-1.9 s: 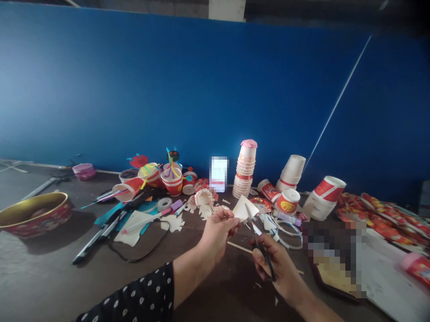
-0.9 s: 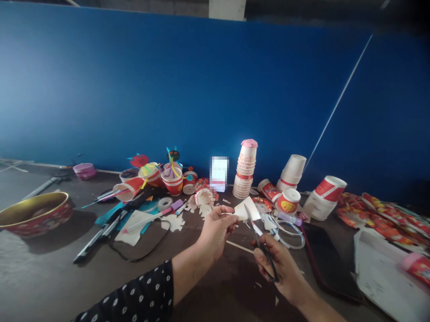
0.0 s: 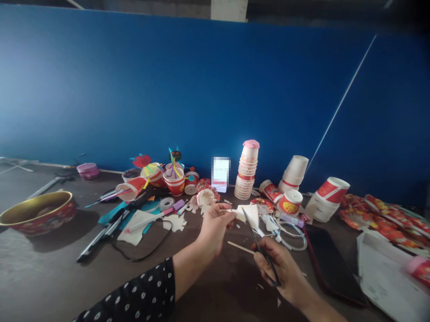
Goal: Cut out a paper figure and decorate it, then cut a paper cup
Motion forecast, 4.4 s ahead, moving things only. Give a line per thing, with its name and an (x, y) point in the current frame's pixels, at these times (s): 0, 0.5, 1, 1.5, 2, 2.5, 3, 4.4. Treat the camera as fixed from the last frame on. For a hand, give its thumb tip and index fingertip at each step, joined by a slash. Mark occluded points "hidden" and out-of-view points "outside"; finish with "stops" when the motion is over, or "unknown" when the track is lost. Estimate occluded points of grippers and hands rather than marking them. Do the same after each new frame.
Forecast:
left hand: (237, 212)/(229, 208) (237, 209)/(228, 207) (238, 209)/(236, 214) (242, 215)/(240, 223) (241, 216)/(238, 222) (242, 216)/(237, 222) (240, 207)/(237, 211) (243, 214)/(235, 217)
right hand: (254, 251)/(252, 254) (253, 254)/(250, 256) (253, 253)/(251, 255) (252, 256)/(251, 255) (250, 258)/(252, 258) (250, 258)/(251, 260) (250, 260)/(251, 261) (261, 255)/(256, 255)

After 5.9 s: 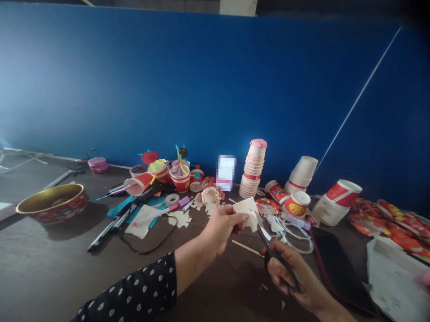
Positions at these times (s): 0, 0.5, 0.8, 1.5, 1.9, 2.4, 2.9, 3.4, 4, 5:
white paper cutout: (247, 212) (251, 216) (251, 216) (251, 216) (252, 216) (253, 219) stops
left hand: (249, 215)/(241, 220) (253, 220)/(246, 222) (254, 219)/(245, 221) (252, 219)/(246, 221) (252, 220)/(248, 222) (253, 224)/(249, 225) (256, 225)/(250, 227) (256, 224)/(251, 228) (254, 224)/(246, 225) (253, 226)/(247, 224)
right hand: (270, 257)/(261, 256) (272, 258)/(263, 256) (271, 257)/(263, 256) (266, 254)/(261, 256) (265, 254)/(259, 255) stops

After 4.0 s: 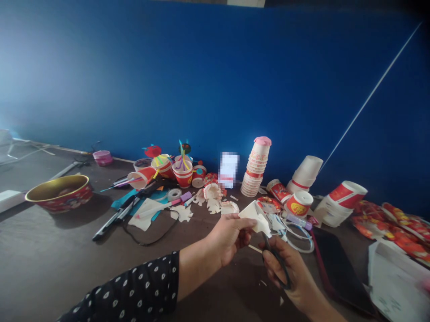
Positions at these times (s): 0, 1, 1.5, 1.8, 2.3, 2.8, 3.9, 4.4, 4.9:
white paper cutout: (255, 218) (252, 219) (252, 219) (252, 218) (250, 212) (250, 210) (250, 208) (250, 209) (252, 216)
left hand: (256, 221)/(248, 222) (255, 224)/(249, 221) (254, 220)/(249, 222) (256, 219)/(249, 221) (255, 218)/(247, 219) (253, 215)/(246, 216) (247, 211)/(246, 211) (248, 206)/(245, 208) (251, 213)/(245, 216)
right hand: (262, 249)/(260, 251) (263, 249)/(264, 253) (266, 249)/(264, 250) (266, 249)/(265, 251) (265, 248)/(265, 251) (266, 249)/(267, 253) (267, 255)/(265, 256) (265, 254)/(266, 256) (276, 255)/(268, 253)

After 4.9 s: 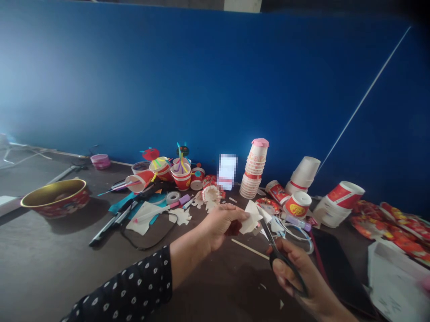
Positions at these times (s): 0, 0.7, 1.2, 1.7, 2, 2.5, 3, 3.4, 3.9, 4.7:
white paper cutout: (251, 217) (251, 224) (251, 224) (259, 233) (261, 235) (270, 233) (271, 234) (270, 232) (269, 231) (264, 233)
left hand: (249, 215)/(244, 217) (255, 213)/(245, 216) (255, 212)/(243, 214) (260, 220)/(250, 221) (260, 218)/(251, 222) (262, 223)/(253, 227) (261, 225)/(253, 228) (260, 225)/(253, 228) (257, 225)/(252, 226) (253, 224)/(247, 225)
right hand: (275, 257)/(267, 255) (274, 261)/(267, 259) (275, 261)/(269, 258) (279, 262)/(271, 259) (274, 260)/(271, 261) (277, 260)/(270, 256) (274, 259)/(271, 258) (268, 257)/(265, 257) (262, 258)/(264, 254) (262, 256)/(265, 256)

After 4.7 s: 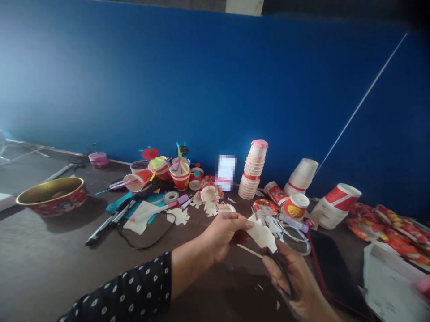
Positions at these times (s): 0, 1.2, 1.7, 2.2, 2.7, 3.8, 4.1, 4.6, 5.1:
white paper cutout: (262, 234) (267, 236) (271, 241) (269, 243) (258, 246) (249, 236) (257, 242) (256, 246) (248, 239)
black-handled scissors: (271, 254) (269, 256) (270, 258) (274, 260) (274, 257) (272, 246) (272, 246) (281, 241) (272, 243)
left hand: (251, 225)/(245, 226) (253, 229)/(250, 232) (257, 235)/(254, 236) (255, 235)/(253, 236) (250, 232)/(248, 231) (251, 228)/(248, 227) (256, 245)/(260, 244) (262, 264)/(268, 234) (260, 237)/(253, 233)
right hand: (259, 257)/(262, 257) (255, 256)/(259, 258) (258, 257)/(257, 257) (258, 259)/(258, 245) (259, 257)/(265, 264) (263, 248)/(265, 244) (263, 252)/(263, 242) (264, 251)/(270, 243) (269, 249)/(270, 233)

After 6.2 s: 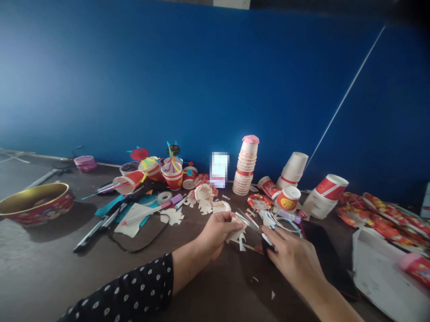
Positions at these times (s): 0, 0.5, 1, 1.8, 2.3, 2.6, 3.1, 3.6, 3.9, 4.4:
white paper cutout: (239, 232) (238, 231) (238, 231) (239, 231) (239, 232) (239, 232) (243, 233) (255, 239) (256, 240) (254, 224)
black-handled scissors: (261, 233) (260, 232) (260, 234) (259, 235) (258, 235) (258, 236) (274, 232) (274, 236) (277, 235) (280, 234)
left hand: (248, 225)/(245, 223) (248, 225)/(246, 223) (249, 224)/(244, 223) (245, 227)/(241, 226) (247, 228)/(241, 228) (247, 229)/(242, 227) (245, 235)/(256, 231) (252, 247)/(263, 247) (246, 241)/(254, 238) (259, 234)/(251, 239)
right hand: (274, 244)/(260, 227) (274, 245)/(260, 229) (274, 247)/(261, 231) (272, 249)/(260, 239) (269, 249)/(258, 237) (269, 248)/(258, 237) (262, 235)/(261, 229) (262, 241)/(263, 231) (264, 236)/(266, 228) (262, 234)/(268, 226)

